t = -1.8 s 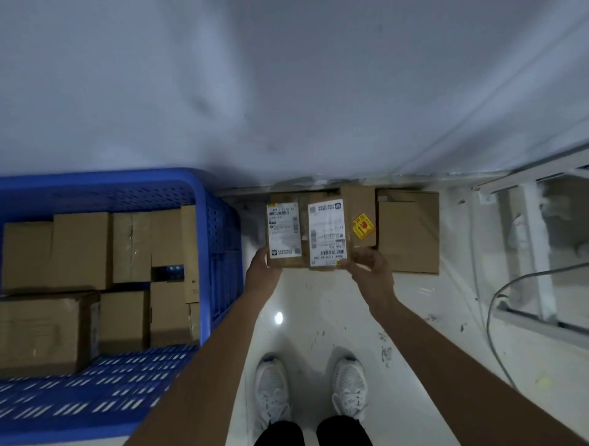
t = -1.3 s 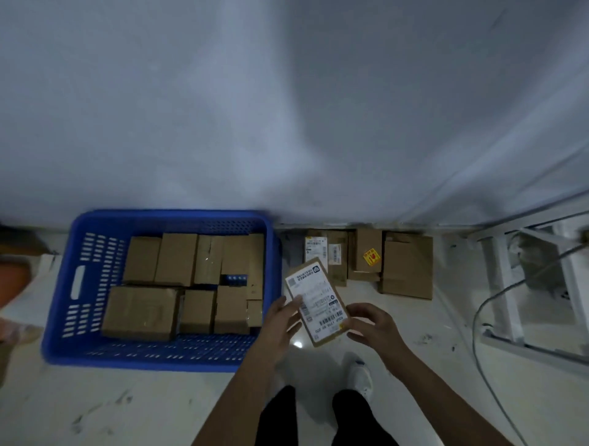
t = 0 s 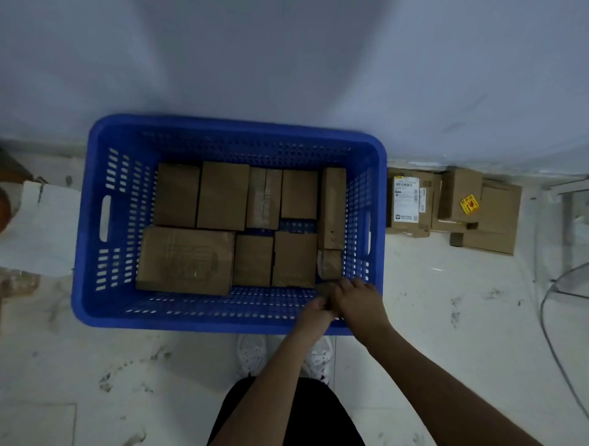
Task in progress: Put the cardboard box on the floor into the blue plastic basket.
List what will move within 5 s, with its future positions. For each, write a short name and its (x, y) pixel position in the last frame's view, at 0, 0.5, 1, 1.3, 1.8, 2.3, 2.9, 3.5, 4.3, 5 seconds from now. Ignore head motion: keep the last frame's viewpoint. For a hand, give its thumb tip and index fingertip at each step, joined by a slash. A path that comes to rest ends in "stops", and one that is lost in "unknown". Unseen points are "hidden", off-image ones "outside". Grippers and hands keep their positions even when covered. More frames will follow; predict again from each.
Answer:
left hand: (339, 311)/(343, 304) (317, 307)/(322, 307) (311, 305)/(321, 305) (302, 302)/(310, 289) (288, 300)/(302, 277) (284, 304)/(295, 274) (284, 301)/(288, 277) (294, 313)/(292, 292) (558, 262)/(537, 253) (473, 249)/(450, 240)
right hand: (355, 322)/(345, 305) (329, 317)/(329, 307) (322, 317)/(327, 309) (331, 317)/(330, 303) (330, 315)/(327, 304) (325, 290)/(326, 286) (332, 314)/(330, 304) (369, 335)/(377, 317) outside (510, 247)/(509, 237)

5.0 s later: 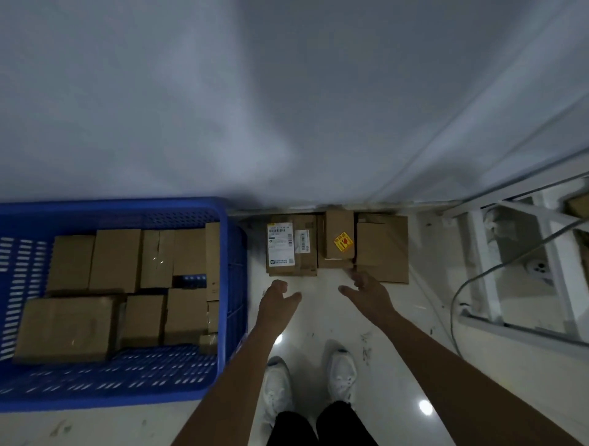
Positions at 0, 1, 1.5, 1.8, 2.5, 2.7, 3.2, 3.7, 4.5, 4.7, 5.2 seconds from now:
large flat plain cardboard box: (387, 253) (385, 251) (387, 251) (413, 250) (435, 242) (415, 243) (343, 265) (23, 371) outside outside (55, 264)
left hand: (299, 293)/(288, 285) (374, 251)/(360, 265) (372, 248)/(364, 259) (367, 253)/(366, 260) (395, 246)/(395, 260) (394, 246)/(389, 254) (314, 278)/(299, 287) outside outside outside outside
right hand: (339, 286)/(351, 275) (387, 269)/(405, 271) (396, 274)/(408, 267) (415, 269)/(437, 252) (438, 267)/(470, 246) (432, 272)/(457, 248) (395, 315)/(409, 268) outside/(97, 360) outside outside (70, 256)/(104, 244)

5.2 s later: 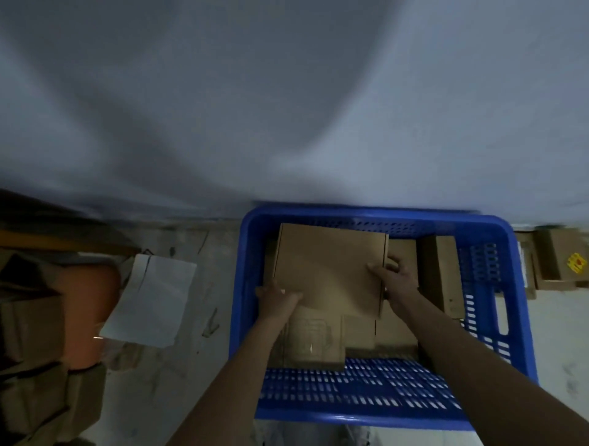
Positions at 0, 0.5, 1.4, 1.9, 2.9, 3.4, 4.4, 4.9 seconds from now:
large flat plain cardboard box: (329, 270) (303, 266) (292, 263) stops
left hand: (304, 290)/(279, 276) (291, 302)/(287, 281) (306, 329)/(292, 295) outside/(480, 382) outside outside outside (559, 267)/(501, 253)
right hand: (366, 265)/(382, 254) (339, 263)/(345, 252) (398, 331)/(422, 297) outside unknown

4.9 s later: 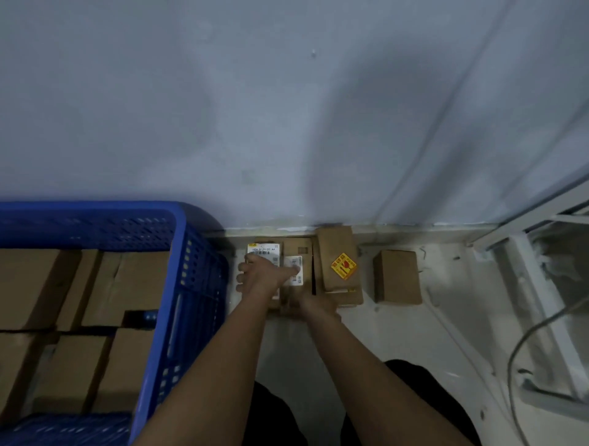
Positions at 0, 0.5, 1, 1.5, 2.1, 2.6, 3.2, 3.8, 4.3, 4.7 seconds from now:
taped cardboard box with white label: (294, 274) (287, 276) (276, 281) (285, 297) (309, 287) (277, 280) (85, 245) outside outside (95, 286)
small box with yellow-cornered white label: (263, 262) (252, 256) (231, 265) (234, 264) (261, 270) hidden hidden (267, 273) stops
left hand: (300, 267)/(247, 256) (277, 273)/(240, 247) (254, 282)/(219, 250) (259, 280)/(220, 250) (274, 268)/(245, 262) (243, 263)/(266, 279) unknown
right hand: (293, 279)/(303, 298) (290, 291)/(312, 306) (273, 294)/(292, 303) (278, 313)/(321, 293) (302, 300)/(343, 276) (280, 288)/(334, 272) unknown

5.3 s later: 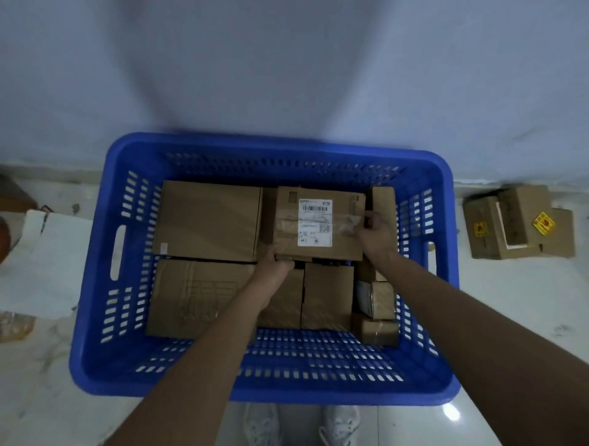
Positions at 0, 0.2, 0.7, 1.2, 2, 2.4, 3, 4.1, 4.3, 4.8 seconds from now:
narrow box with yellow fragile sticker: (528, 214) (528, 214) (528, 214) (528, 214) (528, 214) (530, 215) (524, 210) (498, 229) (493, 224) (493, 224)
medium box with white label and yellow sticker: (497, 229) (497, 229) (497, 229) (497, 229) (497, 229) (497, 229) (491, 231) (484, 223) (500, 237) outside
left hand: (295, 262)/(283, 241) (308, 273)/(289, 252) (323, 388)/(305, 348) outside outside (534, 223)/(504, 227) (516, 224)/(502, 231) (526, 216)/(458, 208) (535, 231)/(495, 235) outside
right hand: (353, 224)/(362, 214) (349, 250)/(363, 236) (461, 349)/(481, 316) outside outside (574, 240)/(576, 231) (533, 231)/(526, 220) (534, 217)/(526, 220) (548, 233)/(529, 244) outside

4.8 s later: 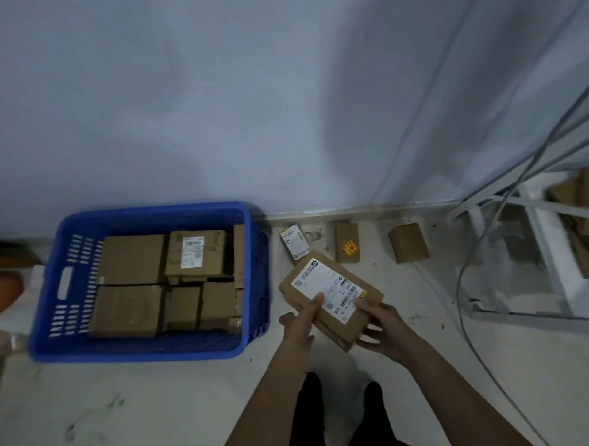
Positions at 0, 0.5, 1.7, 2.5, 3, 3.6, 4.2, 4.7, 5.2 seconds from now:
medium box with white label and yellow sticker: (330, 298) (224, 318) (208, 310) (212, 308) (211, 308) (211, 308) (211, 308) (211, 308) hidden
left hand: (325, 291)/(305, 306) (181, 316)/(181, 312) (196, 326)/(201, 323) (197, 315)/(200, 316) (146, 298)/(134, 300) (261, 276)/(259, 275) (350, 273)/(339, 271) (342, 244)/(334, 246) (343, 237)/(339, 239)
right hand: (351, 304)/(357, 304) (232, 310)/(258, 300) (199, 293)/(199, 273) (209, 318)/(216, 299) (188, 308)/(210, 291) (345, 281)/(365, 266) (393, 270)/(403, 262) (355, 251)/(366, 244) (350, 244)/(357, 245)

